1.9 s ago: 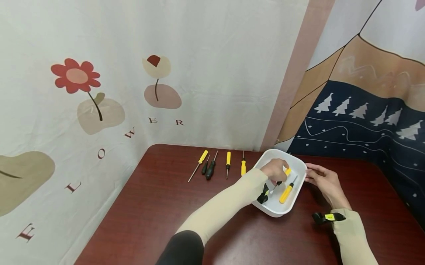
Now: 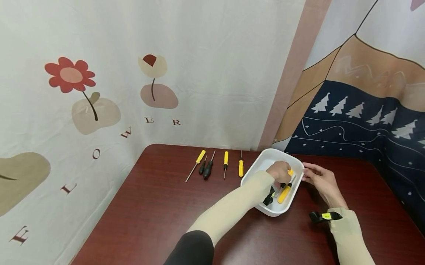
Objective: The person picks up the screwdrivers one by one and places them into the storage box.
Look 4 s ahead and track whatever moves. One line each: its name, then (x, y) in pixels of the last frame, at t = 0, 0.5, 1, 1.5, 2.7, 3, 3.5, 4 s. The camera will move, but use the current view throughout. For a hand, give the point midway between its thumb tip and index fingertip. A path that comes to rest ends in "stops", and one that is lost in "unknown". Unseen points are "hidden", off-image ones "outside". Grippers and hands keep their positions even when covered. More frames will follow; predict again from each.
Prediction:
left hand: (285, 175) (284, 172) (288, 175) (291, 174) (272, 158) (263, 153) (249, 148) (235, 145)

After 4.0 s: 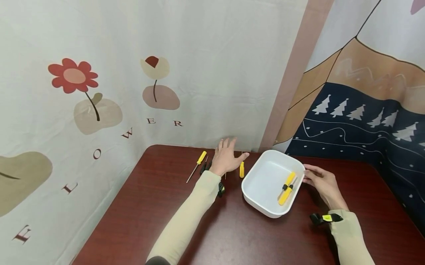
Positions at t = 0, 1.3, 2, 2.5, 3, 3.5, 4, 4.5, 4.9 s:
long yellow screwdriver: (197, 166) hidden (200, 160) (200, 161) (199, 161) (198, 161) (202, 163) (209, 163) (215, 164)
left hand: (236, 146) (204, 149) (198, 155) (197, 155) (195, 155) (195, 154) (202, 152) (208, 152) (215, 151)

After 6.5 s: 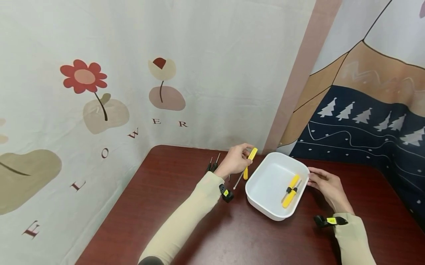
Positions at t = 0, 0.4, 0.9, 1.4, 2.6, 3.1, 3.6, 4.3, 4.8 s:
long yellow screwdriver: (246, 167) (251, 168) (257, 170) (265, 170) (272, 174) (277, 175) (278, 178) (283, 179) (286, 182)
left hand: (248, 154) (253, 156) (259, 158) (266, 160) (273, 165) (276, 168) (279, 170) (282, 171) (285, 173)

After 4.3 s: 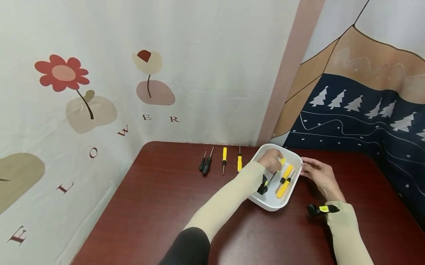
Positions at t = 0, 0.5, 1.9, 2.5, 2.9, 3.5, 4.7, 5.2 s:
left hand: (275, 163) (279, 166) (279, 167) (284, 164) (285, 165) (278, 160) (242, 147) (227, 146)

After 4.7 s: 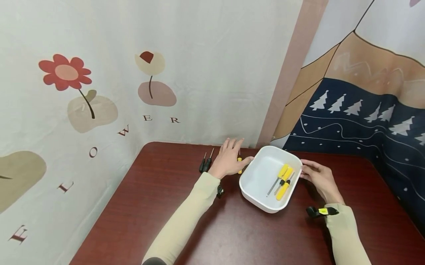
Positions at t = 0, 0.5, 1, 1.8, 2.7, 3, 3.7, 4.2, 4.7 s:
left hand: (242, 148) (227, 148) (210, 147) (198, 157) (198, 162) (197, 162) (197, 160) (200, 160) (207, 160)

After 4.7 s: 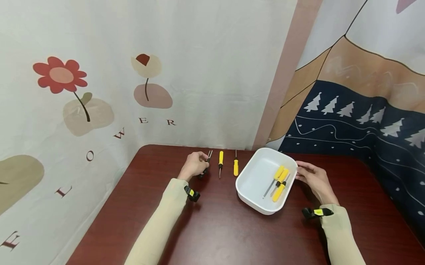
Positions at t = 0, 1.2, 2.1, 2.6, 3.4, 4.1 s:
small black screwdriver: (207, 162) (227, 164) (242, 162) (251, 166) (260, 170) (264, 179)
left hand: (204, 161) (224, 163) (237, 161) (248, 164) (256, 170) (259, 177)

